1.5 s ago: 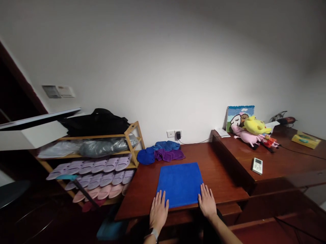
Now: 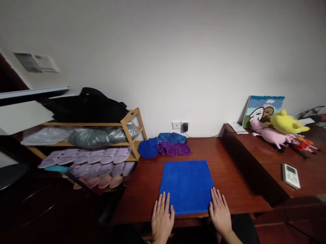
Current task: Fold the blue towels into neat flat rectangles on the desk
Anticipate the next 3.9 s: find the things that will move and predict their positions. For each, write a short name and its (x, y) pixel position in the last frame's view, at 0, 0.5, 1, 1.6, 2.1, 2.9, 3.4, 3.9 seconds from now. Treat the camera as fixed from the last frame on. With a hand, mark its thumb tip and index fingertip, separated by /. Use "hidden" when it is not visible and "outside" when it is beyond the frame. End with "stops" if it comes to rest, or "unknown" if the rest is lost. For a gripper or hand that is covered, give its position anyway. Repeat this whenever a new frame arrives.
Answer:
left hand: (171, 206)/(168, 192) (170, 202)/(168, 190) (195, 170)/(195, 165) (191, 166)/(187, 160) (174, 167)/(168, 161) (172, 166)/(169, 160) (207, 168)/(205, 162) (176, 167)/(170, 161)
right hand: (210, 202)/(211, 190) (210, 195)/(211, 184) (201, 165)/(203, 159) (202, 166)/(203, 160) unknown

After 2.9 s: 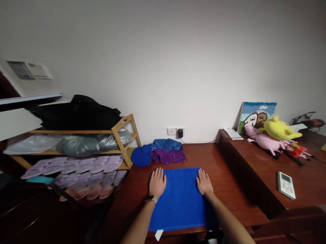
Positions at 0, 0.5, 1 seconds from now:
left hand: (165, 176)/(163, 169) (202, 178)/(200, 171) (169, 177)/(164, 171)

